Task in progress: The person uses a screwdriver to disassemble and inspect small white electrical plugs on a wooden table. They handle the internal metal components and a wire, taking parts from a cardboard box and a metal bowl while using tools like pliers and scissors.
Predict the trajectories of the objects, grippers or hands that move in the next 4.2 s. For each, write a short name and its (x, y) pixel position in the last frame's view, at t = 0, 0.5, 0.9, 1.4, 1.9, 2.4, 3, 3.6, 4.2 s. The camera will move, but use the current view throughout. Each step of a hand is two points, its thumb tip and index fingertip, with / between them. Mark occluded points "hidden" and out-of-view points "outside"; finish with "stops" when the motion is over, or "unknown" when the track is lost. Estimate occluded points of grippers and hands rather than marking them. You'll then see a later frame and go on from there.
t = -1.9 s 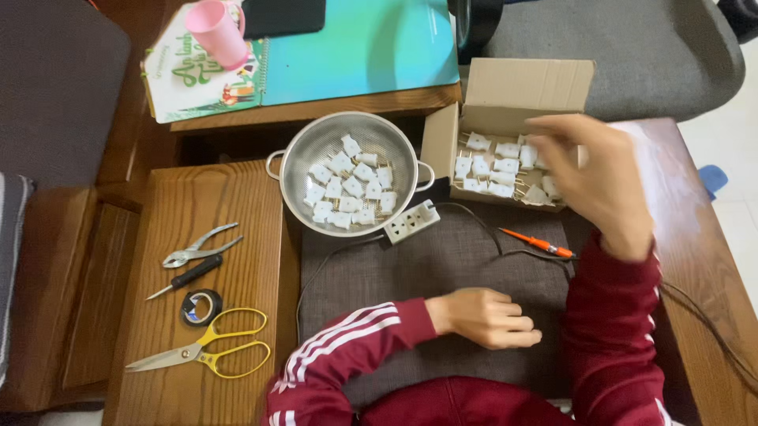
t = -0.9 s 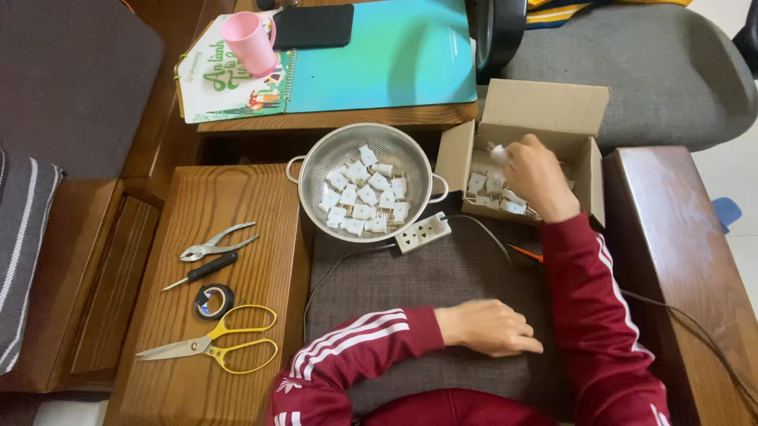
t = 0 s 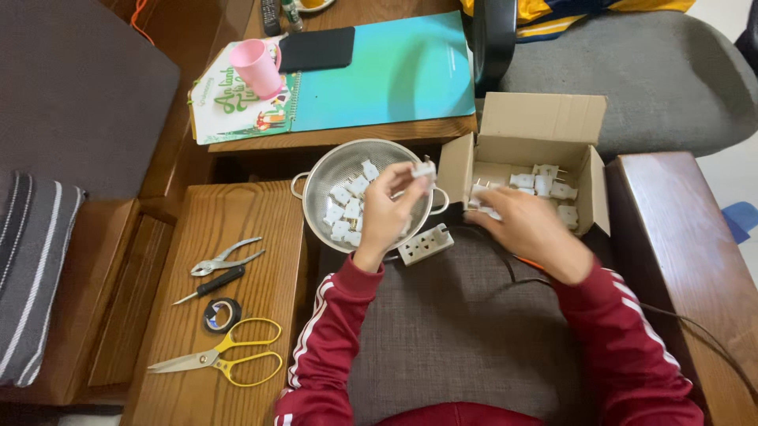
white two-pin plug: (423, 170) (411, 164) (411, 168) (406, 169) (408, 151) (418, 160) (425, 156) stops
orange screwdriver: (533, 263) (527, 260) (542, 266) (562, 257) (533, 148) (473, 161) (467, 164) (472, 162) (477, 161)
left hand: (429, 180)/(422, 164) (412, 174)/(406, 151) (413, 175)/(407, 152) (406, 173)/(400, 148) (416, 167)/(399, 131) (407, 160)/(409, 137) (421, 168)/(417, 150) (427, 168)/(421, 157) (426, 168)/(418, 157)
right hand: (471, 216)/(475, 199) (547, 252)/(542, 258) (553, 282)/(562, 265) (578, 268)/(577, 267) (567, 151)/(545, 141) (484, 171)/(480, 161) (478, 176)/(475, 171) (487, 171)/(481, 172) (482, 176)/(483, 167)

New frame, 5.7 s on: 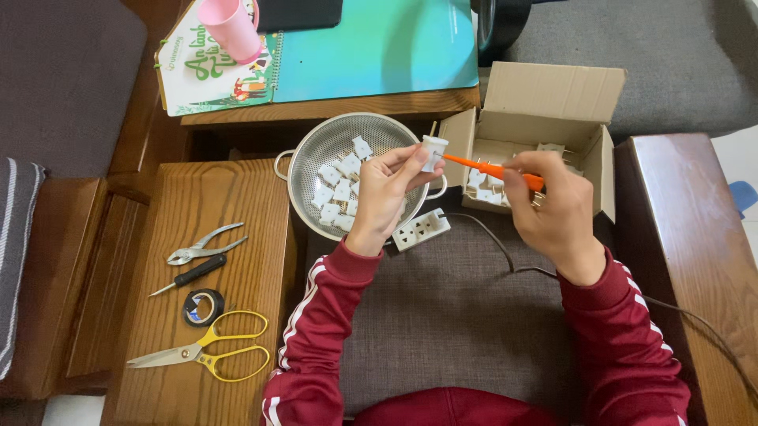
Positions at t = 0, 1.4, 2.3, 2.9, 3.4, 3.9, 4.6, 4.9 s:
white two-pin plug: (434, 151) (445, 267) (448, 273) stops
orange screwdriver: (493, 170) (593, 167) (559, 218) (525, 238) (536, 248) (555, 267) (555, 267) (530, 253)
white plug with dark cord: (439, 218) (439, 218) (439, 218) (439, 218) (439, 218) (452, 197) (475, 160) (451, 165)
left hand: (427, 150)/(429, 142) (451, 273)/(450, 255) (414, 267)/(417, 263) (379, 270)/(384, 267) (414, 248)/(418, 238) (418, 224)/(421, 216) (438, 233)/(435, 212) (445, 184)/(443, 168)
right hand: (510, 169)/(511, 161) (587, 150)/(588, 146) (560, 197)/(543, 194) (526, 228)/(531, 226) (455, 207)/(453, 188) (445, 223)/(439, 207) (482, 171)/(484, 147) (458, 181)/(463, 153)

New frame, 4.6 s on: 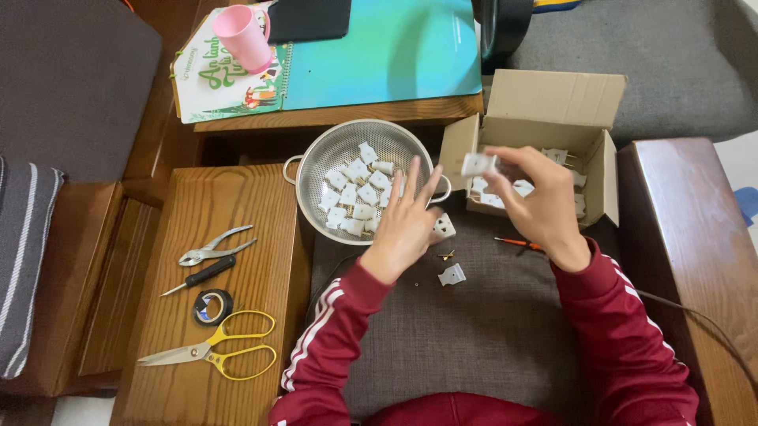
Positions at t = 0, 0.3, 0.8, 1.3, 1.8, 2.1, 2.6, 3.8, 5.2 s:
white two-pin plug: (451, 276) (451, 276) (451, 276) (451, 276) (451, 276) (451, 276) (451, 276) (451, 276) (493, 256)
orange screwdriver: (527, 244) (516, 242) (507, 241) (503, 240) (511, 218) (518, 197) (541, 134) (507, 199) (600, 202)
white plug with dark cord: (477, 164) (453, 169) (426, 161) (418, 156) (429, 163) (421, 158) (422, 157) (469, 186) (540, 164)
brass plug pins: (447, 256) (447, 256) (447, 256) (447, 256) (447, 256) (447, 256) (447, 256) (447, 256) (476, 234)
left hand: (442, 236)/(439, 216) (447, 187)/(446, 173) (434, 170)/(437, 164) (426, 169)/(427, 155) (440, 176)/(434, 156) (428, 172)/(420, 141) (428, 170)/(422, 141) (460, 210)/(464, 165) (457, 289)/(482, 250)
right hand: (484, 175)/(486, 152) (461, 185)/(466, 158) (477, 193)/(462, 163) (515, 229)/(517, 230) (514, 231)/(512, 238) (512, 205)/(509, 206) (549, 148)/(537, 128) (476, 202)/(475, 176) (543, 182)/(552, 161)

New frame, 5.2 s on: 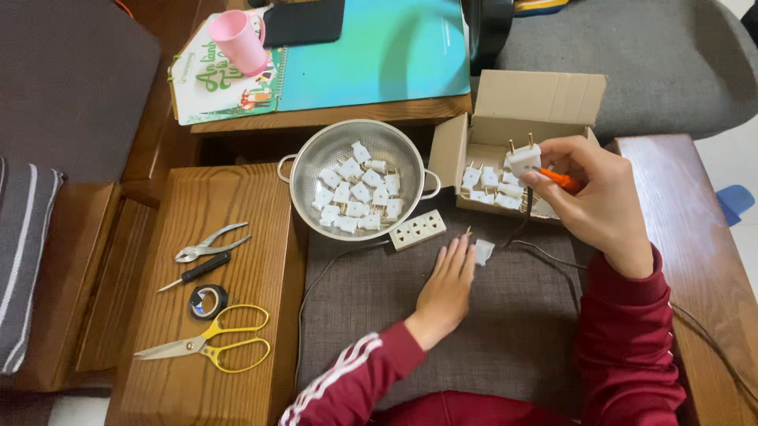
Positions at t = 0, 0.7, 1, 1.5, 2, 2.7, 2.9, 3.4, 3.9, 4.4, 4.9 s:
white two-pin plug: (483, 251) (503, 235) stops
orange screwdriver: (557, 179) (546, 178) (543, 163) (499, 201) (469, 188) (475, 167) (466, 171) (463, 174) (543, 140) (551, 151) (554, 148)
white plug with dark cord: (523, 159) (512, 163) (505, 158) (466, 201) (439, 179) (407, 159) (410, 161) (432, 176) (518, 149) (526, 157) (529, 155)
brass plug pins: (468, 231) hidden hidden hidden hidden (477, 217) stops
left hand: (450, 284)/(473, 246) (473, 257)/(496, 227) (492, 252)/(502, 233) (518, 328)/(535, 318) (453, 189)/(452, 176) (415, 173)/(415, 145) (417, 176)/(418, 146) (443, 194)/(432, 155) (443, 267)/(441, 263) (454, 277)/(454, 283) (462, 267)/(466, 271)
right hand: (526, 175)/(534, 155) (514, 179)/(523, 160) (510, 168)/(508, 155) (476, 210)/(473, 190) (447, 192)/(444, 172) (475, 178)/(466, 151) (470, 175)/(467, 166) (459, 184)/(456, 169) (524, 151)/(520, 157) (530, 157)/(535, 158) (534, 155)/(538, 158)

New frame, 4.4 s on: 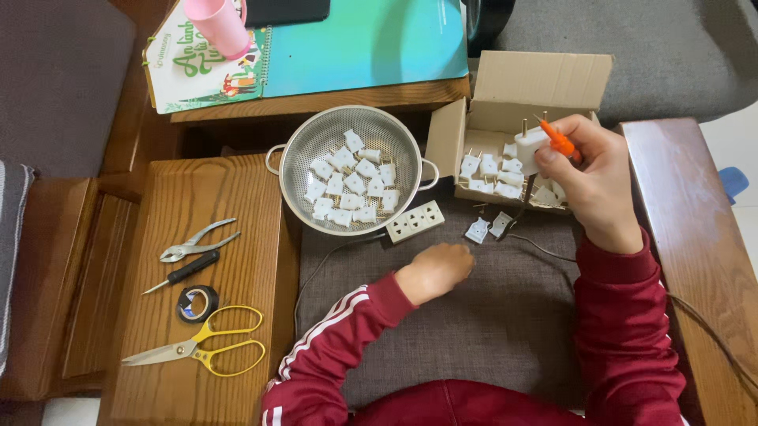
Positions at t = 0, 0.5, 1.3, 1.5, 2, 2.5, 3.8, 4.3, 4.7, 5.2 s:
orange screwdriver: (559, 141) (562, 138) (612, 175) (637, 192) (550, 142) (452, 148) (488, 160) (482, 162) (477, 164) (472, 169)
white plug with dark cord: (532, 148) (536, 146) (578, 184) (602, 203) (526, 156) (437, 170) (388, 148) (404, 145) stops
left hand: (452, 269)/(452, 276) (461, 260)/(466, 264) (518, 234)/(506, 239) (504, 239)/(507, 240) (498, 226)/(509, 224) (443, 177)/(441, 151) (400, 161)/(388, 123) (402, 158)/(399, 127) (409, 161)/(409, 138) (414, 162)/(406, 142)
right hand: (537, 148)/(541, 149) (541, 145)/(545, 149) (591, 183)/(581, 172) (622, 209)/(596, 199) (528, 156)/(526, 152) (466, 166)/(453, 151) (486, 164)/(492, 146) (486, 161)/(489, 152) (480, 162)/(483, 155) (482, 170)/(484, 173)

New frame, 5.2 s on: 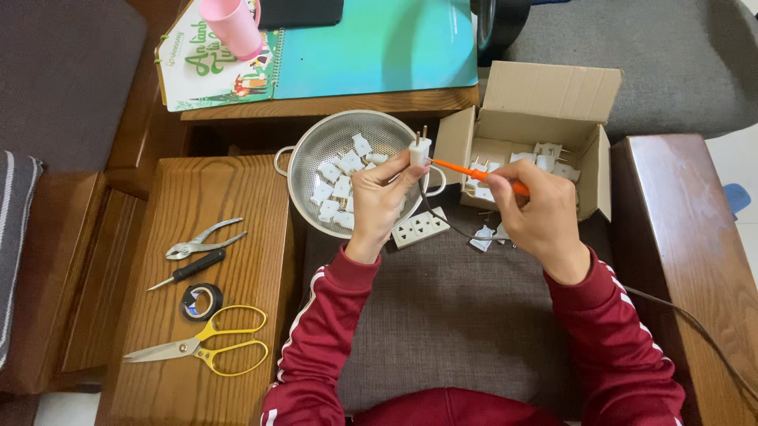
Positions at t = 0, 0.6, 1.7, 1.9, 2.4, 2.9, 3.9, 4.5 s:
orange screwdriver: (481, 175) (490, 169) (487, 180) (484, 181) (484, 180) (483, 174) (448, 284) (448, 284)
right hand: (491, 176)/(493, 179) (499, 171)/(503, 154) (493, 179)/(498, 170) (508, 184)/(494, 178) (493, 186)/(498, 173) (494, 173)/(488, 164) (434, 209)/(441, 188) (464, 175)/(460, 158)

